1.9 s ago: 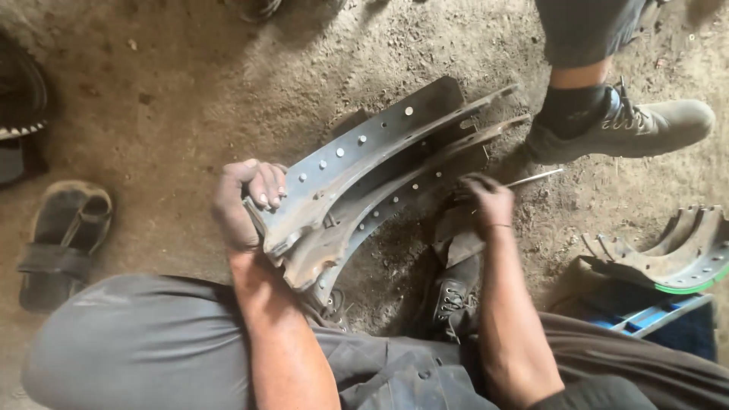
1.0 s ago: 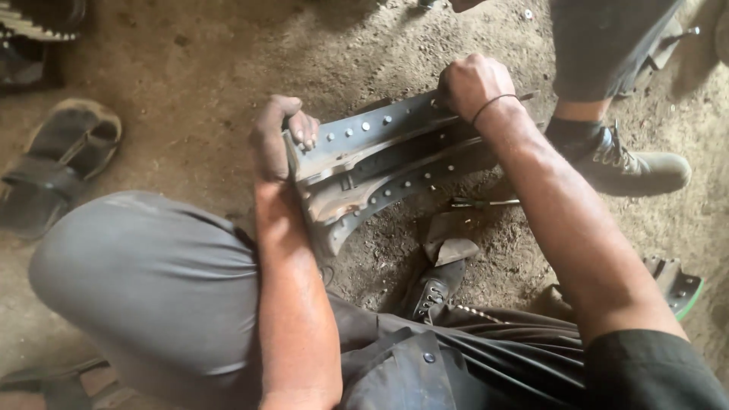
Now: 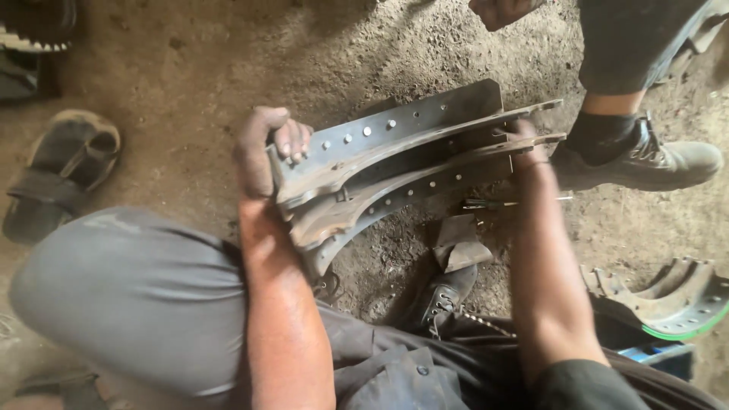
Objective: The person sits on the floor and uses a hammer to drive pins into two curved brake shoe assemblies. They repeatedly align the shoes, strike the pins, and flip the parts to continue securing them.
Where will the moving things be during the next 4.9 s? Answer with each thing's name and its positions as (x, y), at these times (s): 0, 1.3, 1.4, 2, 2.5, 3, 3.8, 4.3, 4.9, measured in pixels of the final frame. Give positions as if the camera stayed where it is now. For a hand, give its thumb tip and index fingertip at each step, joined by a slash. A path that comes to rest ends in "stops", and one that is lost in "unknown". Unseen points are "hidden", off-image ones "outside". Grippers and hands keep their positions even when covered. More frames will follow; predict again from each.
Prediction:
curved metal brake shoe with rivets: (393, 165) (397, 169) (396, 171) (396, 169) (397, 162) (395, 165) (376, 173) (383, 172) (382, 164)
left hand: (277, 110)/(275, 146) (291, 104)/(286, 138) (291, 105)/(286, 139) (289, 103)/(284, 136) (288, 96)/(282, 131) (276, 86)/(270, 127) (245, 104)/(248, 140) (254, 108)/(254, 140) (269, 68)/(269, 106)
right hand: (513, 108)/(507, 99) (488, 110)/(477, 98) (488, 110)/(478, 98) (489, 108)/(477, 95) (492, 110)/(477, 99) (490, 107)/(467, 99) (459, 111)/(431, 107) (466, 102)/(435, 98) (514, 125)/(473, 115)

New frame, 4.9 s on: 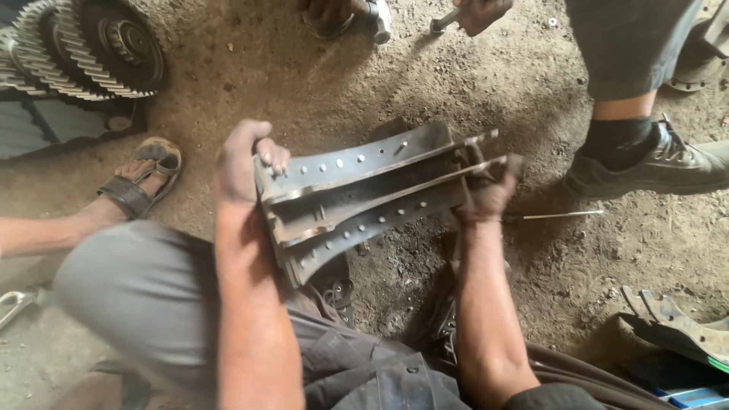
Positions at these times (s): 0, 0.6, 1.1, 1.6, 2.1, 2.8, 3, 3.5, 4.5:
left hand: (262, 122)/(263, 152) (289, 79)/(291, 93) (276, 75)/(275, 88) (268, 77)/(274, 88) (265, 77)/(263, 93) (265, 82)/(266, 94) (269, 79)/(268, 87) (268, 82)/(268, 90) (268, 80)/(269, 95)
right hand: (500, 150)/(464, 143) (489, 149)/(470, 149) stops

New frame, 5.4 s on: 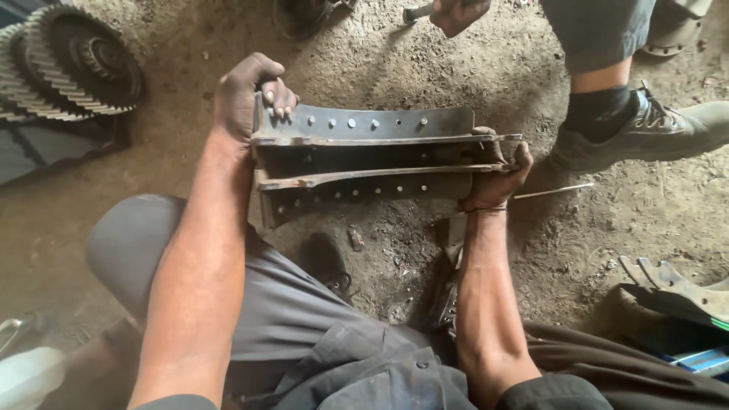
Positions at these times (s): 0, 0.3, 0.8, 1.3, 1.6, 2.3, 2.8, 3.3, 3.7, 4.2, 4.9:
curved metal brake shoe with rivets: (370, 157) (374, 156) (368, 148) (372, 150) (374, 153) (371, 149) (371, 178) (370, 159) (364, 154) (360, 146) (367, 154)
left hand: (273, 62)/(261, 88) (272, 60)/(255, 90) (271, 54)/(255, 80) (274, 58)/(259, 84) (275, 62)/(258, 90) (274, 57)/(256, 83) (268, 88)/(253, 117) (268, 72)/(254, 99) (261, 68)/(247, 94) (258, 55)/(245, 80) (245, 106)/(289, 107)
right hand: (531, 142)/(483, 126) (539, 145)/(497, 126) (452, 190)/(457, 186) (451, 120)/(441, 114) (457, 114)/(444, 107) (461, 118)/(444, 109) (464, 140)/(443, 128) (465, 118)/(440, 107) (463, 113)/(435, 102) (509, 132)/(486, 109) (498, 116)/(490, 120)

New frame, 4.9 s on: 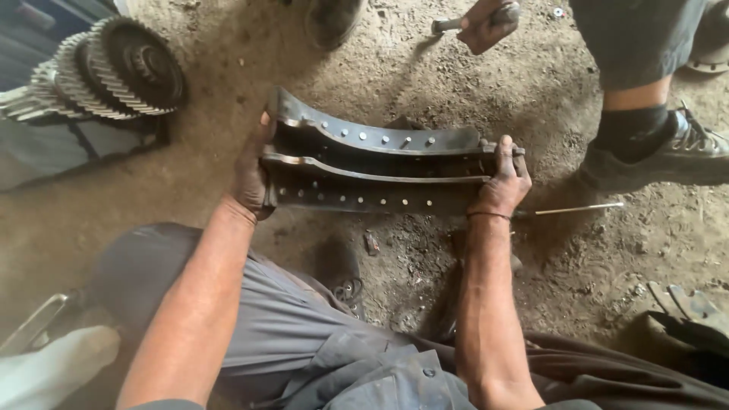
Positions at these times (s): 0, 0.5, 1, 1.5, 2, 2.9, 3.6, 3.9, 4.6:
left hand: (267, 110)/(308, 114) (284, 132)/(310, 124) (282, 132)/(314, 122) (282, 131)/(310, 123) (282, 132)/(308, 126) (282, 131)/(307, 124) (288, 141)/(279, 92) (281, 150)/(268, 83) (284, 151)/(269, 87)
right hand: (510, 136)/(502, 139) (512, 137)/(505, 137) (510, 138)/(504, 139) (509, 138)/(502, 141) (510, 136)/(501, 138) (510, 135)/(501, 137) (509, 137)/(498, 139) (535, 131)/(519, 120) (365, 131)/(364, 127)

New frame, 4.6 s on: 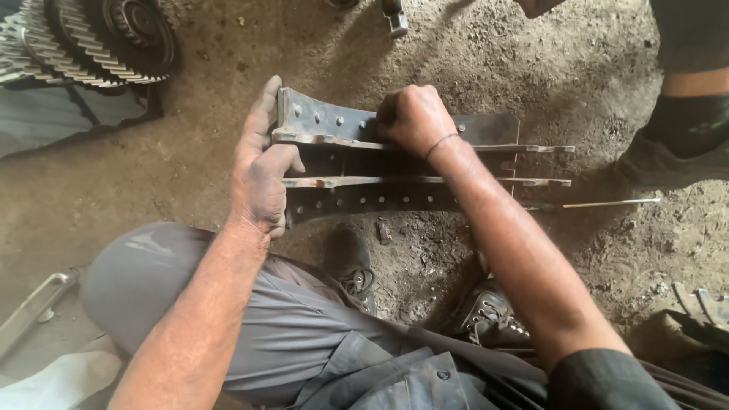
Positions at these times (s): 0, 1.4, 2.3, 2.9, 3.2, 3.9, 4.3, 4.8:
curved metal brake shoe with rivets: (396, 163) (484, 157) (468, 160) (464, 164) (463, 166) (452, 184) (451, 175) (453, 174)
left hand: (293, 156)/(274, 79) (358, 119)/(376, 95) (365, 96)/(344, 81) (363, 94)/(342, 75) (364, 96)/(341, 76) (356, 114)/(338, 99) (352, 108)/(335, 97) (354, 107)/(335, 94)
right hand: (381, 123)/(380, 118) (636, 151)/(608, 120) (529, 123)/(500, 107) (521, 137)/(489, 121) (523, 139)/(490, 123) (533, 157)/(493, 139) (536, 148)/(496, 129) (540, 142)/(496, 120)

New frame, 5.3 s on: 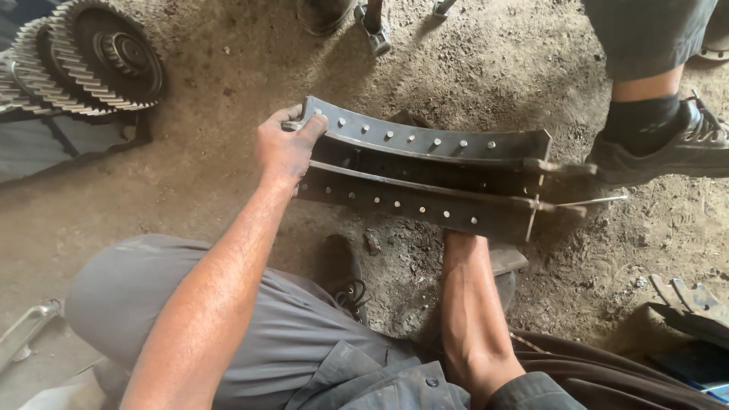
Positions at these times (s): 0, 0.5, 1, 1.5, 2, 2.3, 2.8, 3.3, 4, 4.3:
left hand: (322, 120)/(307, 110) (322, 115)/(300, 107) (316, 129)/(297, 124) (309, 123)/(310, 113) (302, 119)/(310, 136) (295, 120)/(308, 139) (294, 116)/(306, 137) (294, 115)/(307, 140) (289, 113)/(304, 138) (288, 113)/(302, 140)
right hand: (510, 144)/(467, 125) (619, 172)/(548, 127) (578, 158)/(562, 147) (617, 146)/(593, 143) (620, 157)/(596, 144) (616, 159)/(597, 142) (619, 163)/(594, 146) (620, 161)/(596, 145) (625, 171)/(593, 146) (623, 168)/(591, 149)

